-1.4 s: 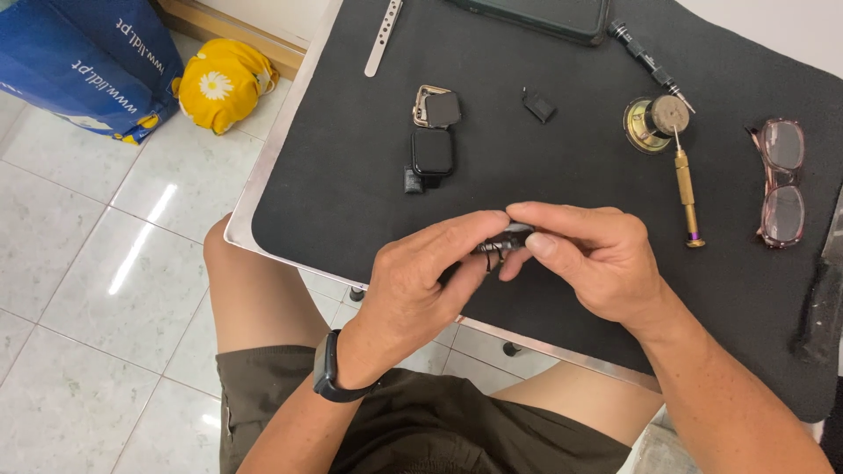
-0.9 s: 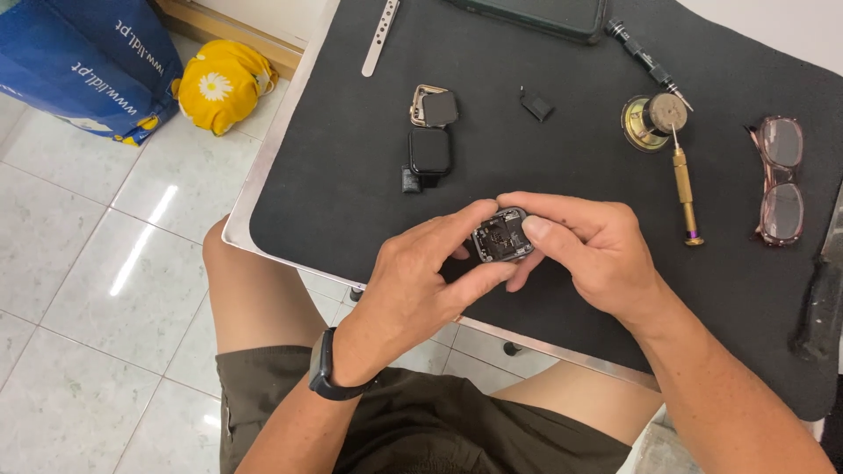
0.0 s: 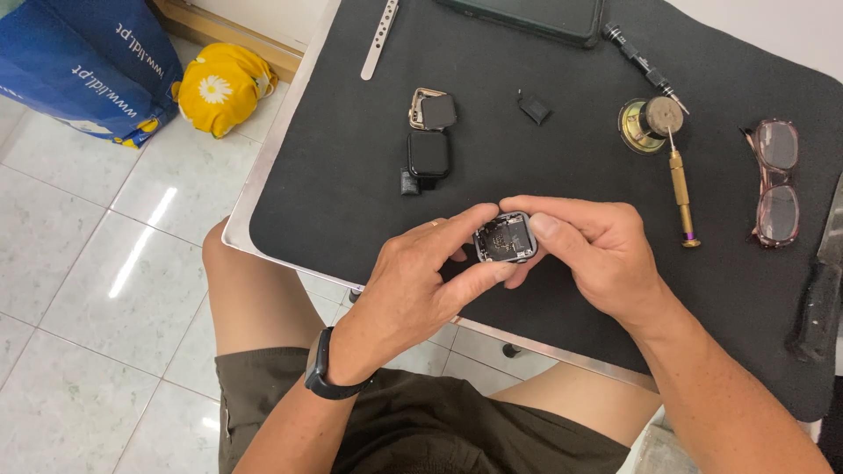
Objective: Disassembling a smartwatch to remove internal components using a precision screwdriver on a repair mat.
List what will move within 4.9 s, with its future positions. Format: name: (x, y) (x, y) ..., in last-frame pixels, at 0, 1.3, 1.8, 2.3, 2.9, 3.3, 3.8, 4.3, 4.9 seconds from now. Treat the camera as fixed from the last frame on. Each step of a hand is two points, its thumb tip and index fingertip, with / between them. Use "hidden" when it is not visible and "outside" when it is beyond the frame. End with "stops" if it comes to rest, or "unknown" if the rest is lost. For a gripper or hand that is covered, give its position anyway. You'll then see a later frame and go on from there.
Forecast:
open smartwatch body: (504, 238) (508, 246) (509, 245) (511, 248) (510, 246) (509, 244) (511, 250) stops
left hand: (507, 267)/(502, 220) (504, 272)/(500, 221) (504, 269)/(502, 221) (504, 265)/(497, 222) (500, 265)/(496, 236) (504, 263)/(495, 222) (485, 237)/(488, 249) (474, 244)/(477, 253) (477, 256)/(475, 261)
right hand: (535, 222)/(501, 206) (533, 230)/(501, 218) (534, 233)/(505, 215) (537, 236)/(516, 217) (534, 234)/(515, 214) (534, 228)/(516, 213) (542, 228)/(528, 225) (547, 228)/(535, 219) (549, 233)/(543, 227)

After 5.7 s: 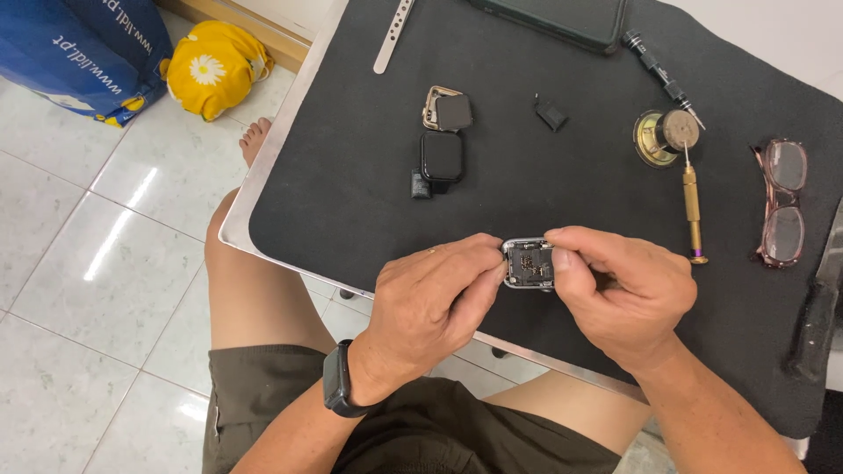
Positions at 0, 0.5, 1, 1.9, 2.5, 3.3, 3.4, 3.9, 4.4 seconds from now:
gold precision screwdriver: (692, 201) (692, 201) (692, 201) (692, 201) (696, 202) (701, 213) (707, 209) (694, 204) (583, 306)
left hand: (490, 257)/(495, 262) (488, 260)/(495, 264) (491, 260)/(498, 264) (527, 285)/(507, 261) (525, 276)/(509, 259) (530, 283)/(521, 260) (527, 283)/(522, 259) (528, 284)/(523, 261) (522, 279)/(514, 265)
right hand: (567, 240)/(558, 235) (569, 243)/(557, 238) (567, 245)/(555, 243) (566, 245)/(556, 239) (716, 221)/(707, 218) (728, 233)/(719, 222) (733, 225)/(730, 213) (708, 217)/(695, 236) (596, 305)/(591, 300)

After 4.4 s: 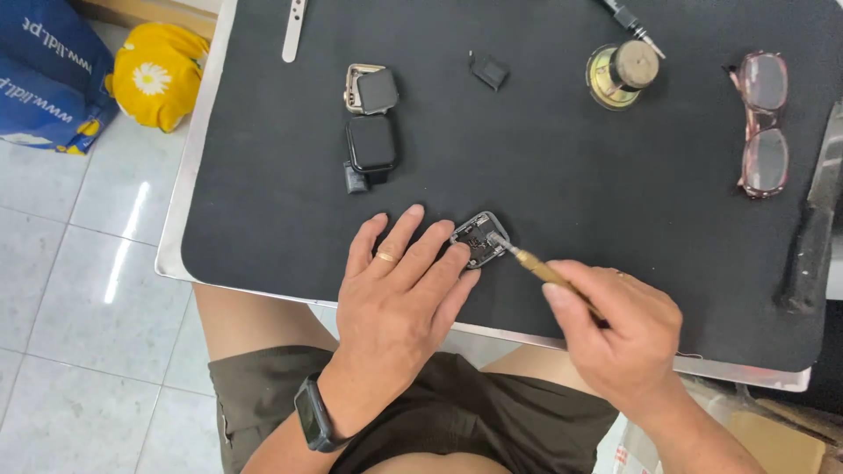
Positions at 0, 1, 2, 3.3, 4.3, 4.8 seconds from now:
gold precision screwdriver: (553, 276) (528, 271) stops
right hand: (558, 279)/(553, 274) (547, 273)/(546, 293) (546, 264)/(540, 290) (546, 262)/(546, 294) (544, 264)/(542, 289) (543, 265)/(554, 297)

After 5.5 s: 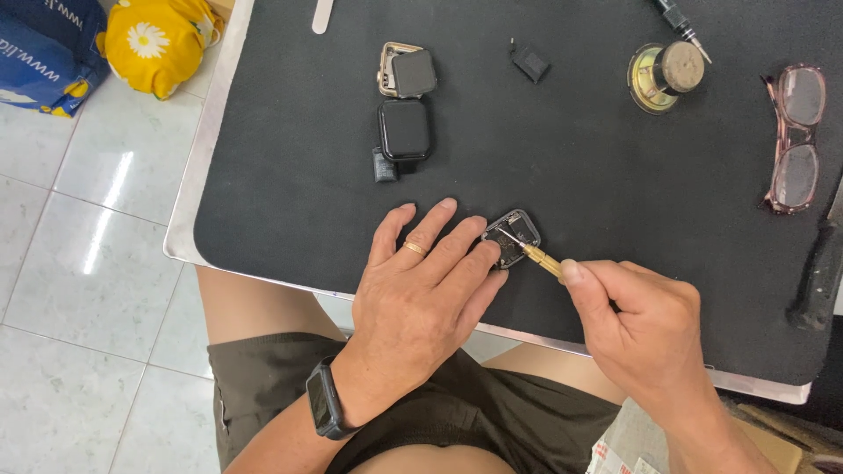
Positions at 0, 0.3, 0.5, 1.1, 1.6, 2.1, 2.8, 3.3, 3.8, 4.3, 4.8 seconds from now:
open smartwatch body: (510, 238) (510, 238) (511, 239) (514, 236) (532, 235) (538, 239) (548, 258) (557, 273) stops
gold precision screwdriver: (556, 269) (560, 270) (571, 273) (597, 287) (622, 300) (623, 297) (649, 282) (686, 294) (719, 299) (713, 305) (717, 262)
left hand: (499, 262)/(490, 252) (500, 262)/(489, 252) (514, 272)/(491, 249) (505, 260)/(491, 254) (561, 274)/(550, 260) (558, 270)/(558, 272) (564, 244)/(561, 270) (567, 210)/(596, 234) (570, 211)/(601, 232) (569, 213)/(596, 234) (574, 209)/(591, 224)
right hand: (573, 268)/(576, 298) (577, 268)/(570, 285) (591, 273)/(582, 283) (621, 290)/(615, 292) (651, 292)/(634, 299) (647, 291)/(630, 296) (691, 288)/(673, 285) (685, 289)/(816, 249) (714, 283)/outside (712, 292)/(823, 285) (697, 244)/(812, 200)

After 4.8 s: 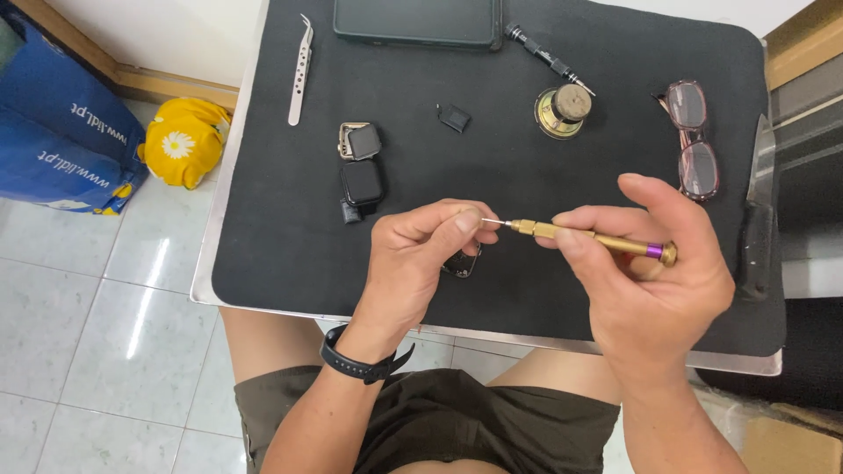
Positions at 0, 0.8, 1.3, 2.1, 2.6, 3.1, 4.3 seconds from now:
gold precision screwdriver: (580, 237) (580, 232) (611, 188) (588, 234) (591, 262) (563, 273) (651, 283)
left hand: (475, 216)/(494, 226) (458, 204)/(486, 215) (452, 264)/(456, 266) (457, 266)/(454, 271) (450, 276)/(459, 286) (456, 283)/(454, 288) (444, 270)/(452, 276)
right hand: (568, 227)/(621, 182) (576, 214)/(626, 185) (597, 170)/(648, 127) (564, 242)/(596, 186) (557, 269)/(579, 225) (532, 277)/(530, 268) (653, 275)/(708, 228)

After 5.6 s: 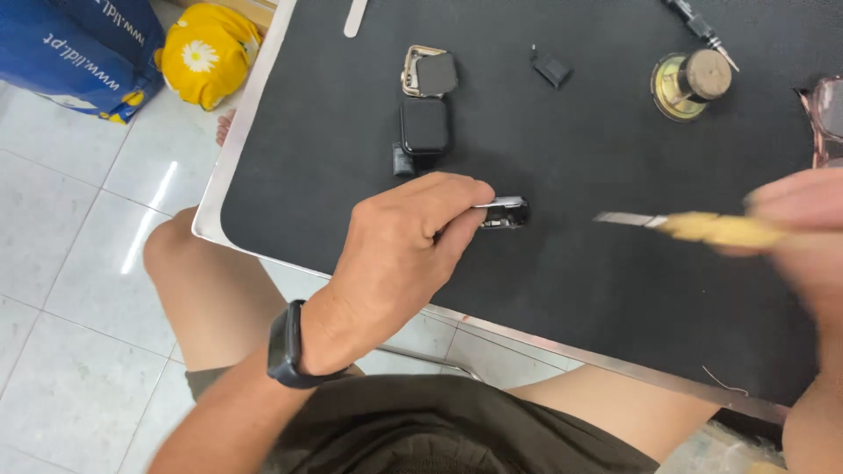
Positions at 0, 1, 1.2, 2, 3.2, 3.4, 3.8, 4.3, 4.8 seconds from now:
gold precision screwdriver: (738, 232) (606, 240) (608, 240) (674, 253) (574, 235) (570, 231) (570, 232) (566, 231) (553, 237)
right hand: (736, 229)/(710, 245) (570, 242)/(597, 190) (581, 242)/(599, 187) (626, 245)/(657, 219) (526, 217)/(549, 200) (523, 216)/(547, 193) (521, 220)/(539, 195) (519, 215)/(534, 197) (522, 213)/(525, 207)

